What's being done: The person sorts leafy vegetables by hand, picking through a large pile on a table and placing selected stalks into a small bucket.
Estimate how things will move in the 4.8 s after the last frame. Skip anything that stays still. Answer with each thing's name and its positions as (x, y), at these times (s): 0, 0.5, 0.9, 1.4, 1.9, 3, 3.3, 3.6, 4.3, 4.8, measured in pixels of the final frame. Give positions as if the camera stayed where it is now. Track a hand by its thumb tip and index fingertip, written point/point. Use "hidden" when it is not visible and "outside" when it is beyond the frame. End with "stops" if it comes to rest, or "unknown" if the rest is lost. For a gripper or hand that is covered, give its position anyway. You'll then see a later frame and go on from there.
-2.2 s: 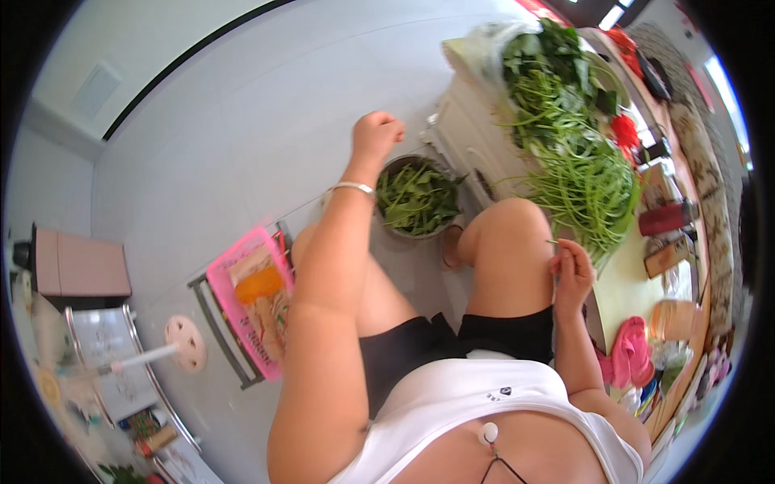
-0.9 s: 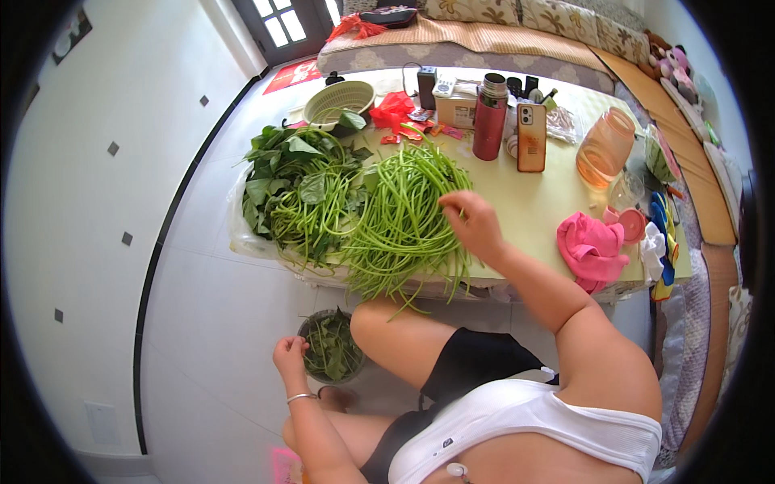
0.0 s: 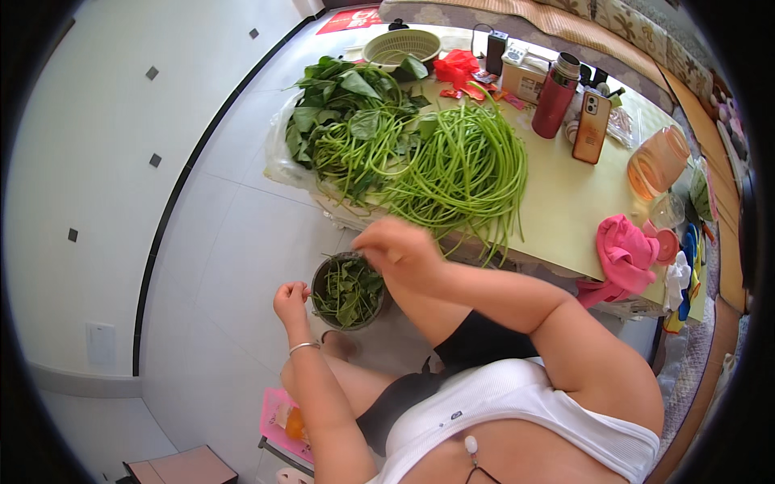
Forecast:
single thin green stalk: hidden hidden hidden hidden hidden (379, 115) (373, 73) (368, 46) (277, 285) (277, 291)
left hand: (297, 282)/(299, 284) (275, 297)/(279, 299) (292, 291)/(296, 293) (326, 285)/(326, 274) (361, 285)/(358, 286) (356, 289)/(347, 296) (356, 290)/(345, 284) (357, 270)/(348, 266) (259, 282)/(269, 273) (249, 286)/(258, 278)
right hand: (367, 252)/(356, 239) (398, 193)/(388, 177) (422, 152)/(413, 146) (411, 172)/(416, 164) (414, 175)/(424, 167) (402, 126)/(401, 123) (395, 76)/(395, 73) (374, 52)/(370, 56) (297, 283)/(297, 290) (321, 291)/(320, 293)

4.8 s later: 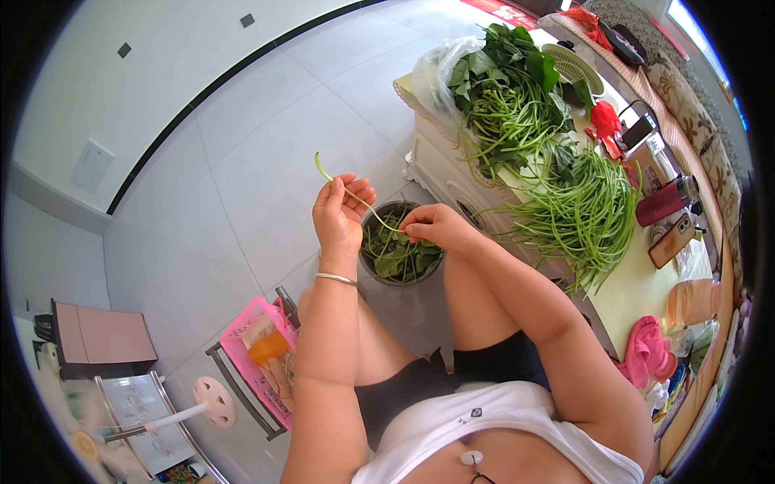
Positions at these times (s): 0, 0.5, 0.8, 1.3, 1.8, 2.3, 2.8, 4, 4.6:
single thin green stalk: (361, 202) (365, 203) (378, 209) (392, 208) (404, 216) (408, 216) (409, 217) hidden hidden
left hand: (336, 178)/(349, 176) (351, 183)/(362, 182) (367, 185)/(377, 190) (396, 206)/(396, 217) (410, 230)/(395, 226) (422, 233)/(404, 225) (424, 239)/(406, 227) (427, 240)/(410, 227) (430, 245)/(414, 232)
right hand: (407, 229)/(402, 230) (419, 206)/(417, 208) (422, 207)/(419, 211) (443, 216)/(440, 207) (561, 143)/(554, 135) (543, 152)/(532, 139) (552, 133)/(539, 114) (515, 135)/(509, 129) (542, 131)/(529, 118)

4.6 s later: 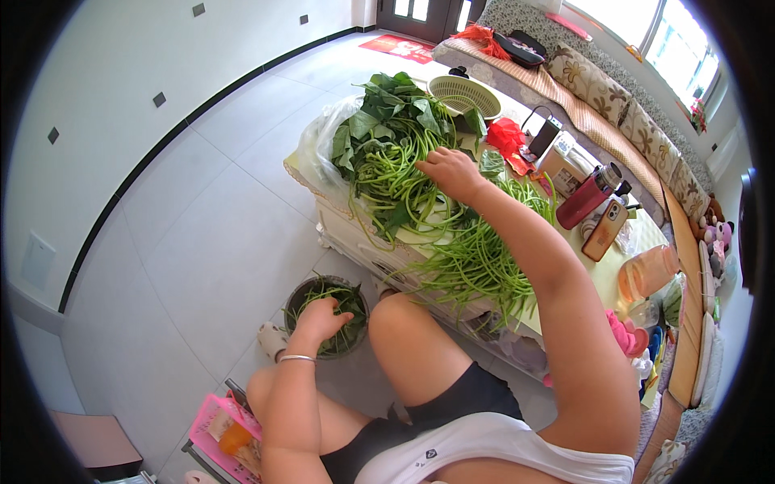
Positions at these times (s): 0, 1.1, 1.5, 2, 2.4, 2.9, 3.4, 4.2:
bunch of leafy green stalks: (418, 155) (461, 92) (461, 48) (504, 14) (513, 19) (482, 29) (450, 38) (293, 127)
left hand: (351, 315)/(334, 305) (350, 313)/(335, 301) (351, 313)/(335, 301) (352, 311)/(337, 300) (354, 307)/(340, 298) (339, 289)/(325, 280) (326, 264)/(336, 252) (309, 290)/(325, 280)
right hand: (437, 174)/(421, 166) (470, 58)/(464, 60) outside outside outside outside outside outside/(241, 22)

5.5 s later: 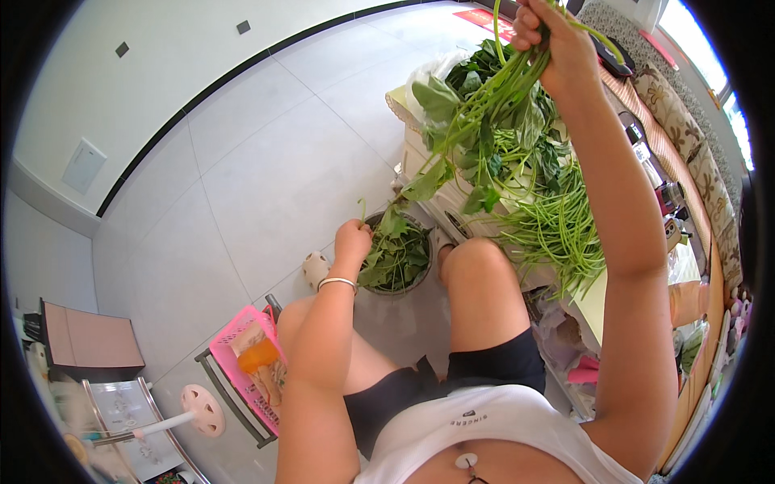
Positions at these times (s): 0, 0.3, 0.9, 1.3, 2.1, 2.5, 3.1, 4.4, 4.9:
single thin green stalk: (362, 213) (364, 217) (342, 204) (317, 189) (372, 197) (361, 177) hidden hidden hidden
bunch of leafy green stalks: (506, 85) (534, 61) (471, 125) (414, 181) (393, 182) (383, 192) (370, 201) (337, 225) (338, 226)
left hand: (365, 224)/(366, 231) (368, 230)/(370, 238) (370, 216)/(380, 222) (347, 199)/(352, 196) (391, 202)/(388, 201) (385, 196)/(381, 194) (380, 195)/(385, 194) (343, 213)/(342, 218) (334, 198)/(342, 203)
right hand: outside/(525, 4) outside (482, 39)/(472, 45) (409, 135)/(403, 142) (396, 155)/(382, 154) (376, 177)/(368, 173) (396, 153)/(382, 155) (403, 148)/(395, 146) (460, 144)/(457, 149)

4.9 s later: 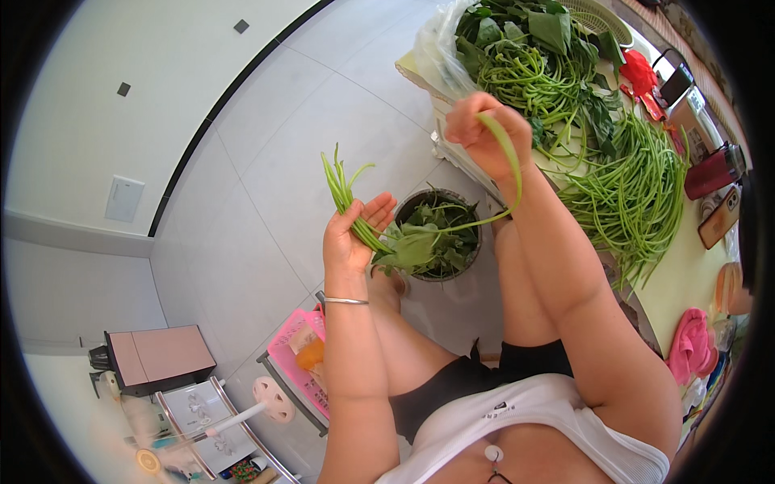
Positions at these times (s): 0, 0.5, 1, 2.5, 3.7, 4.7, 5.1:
bunch of leafy green stalks: (363, 230) (363, 228) (352, 216) (345, 237) (325, 253) (315, 260) (334, 260)
broad dark green leaf: hidden hidden hidden (456, 170) (438, 168) (430, 176) hidden
left hand: (353, 200)/(363, 205) (339, 195)/(348, 200) (326, 202)/(332, 190) (299, 219)/(301, 215) (280, 233)/(281, 230) (274, 242)/(273, 239) (285, 228)/(290, 228)
right hand: (482, 120)/(478, 127) (408, 141)/(404, 136) (383, 233)/(382, 218) (440, 135)/(433, 135) (426, 141)/(420, 139) (427, 163)/(425, 165) (380, 220)/(366, 213)

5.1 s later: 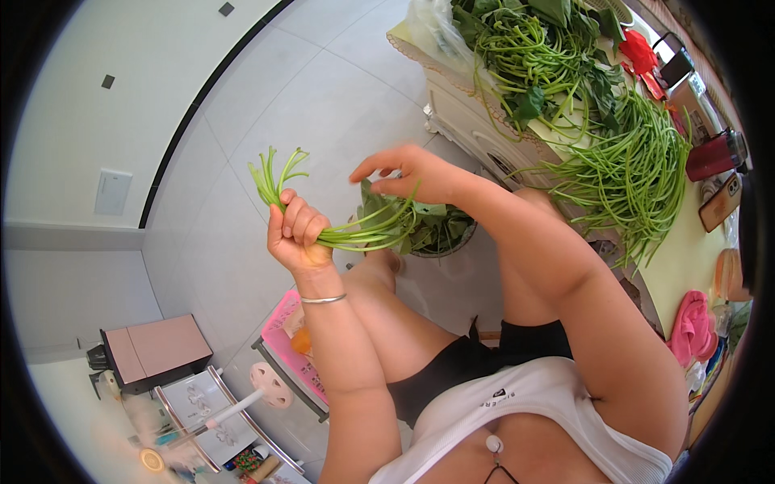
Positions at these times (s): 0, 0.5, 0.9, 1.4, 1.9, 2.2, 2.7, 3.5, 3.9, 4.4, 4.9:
bunch of leafy green stalks: (327, 236) (337, 239) (340, 239) (331, 248) (328, 250) (319, 254) (319, 263) (312, 269) (308, 269) (302, 272) (285, 262)
left hand: (273, 204)/(279, 203) (305, 201)/(320, 197) (314, 203)/(331, 197) (296, 220)/(312, 212) (292, 223)/(308, 216) (275, 231)/(286, 226) (280, 249)/(294, 247) (263, 259)/(276, 253) (261, 260)/(273, 254) (251, 263)/(260, 257) (227, 252)/(228, 243)
right hand: (375, 191)/(360, 184) (386, 212)/(372, 212) (378, 211)/(375, 210) (384, 236)/(373, 232) (375, 173)/(374, 183) (418, 194)/(412, 192) (386, 219)/(381, 223) (388, 231)/(377, 233) (380, 182)/(379, 190) (419, 195)/(413, 196) (390, 184)/(384, 185)

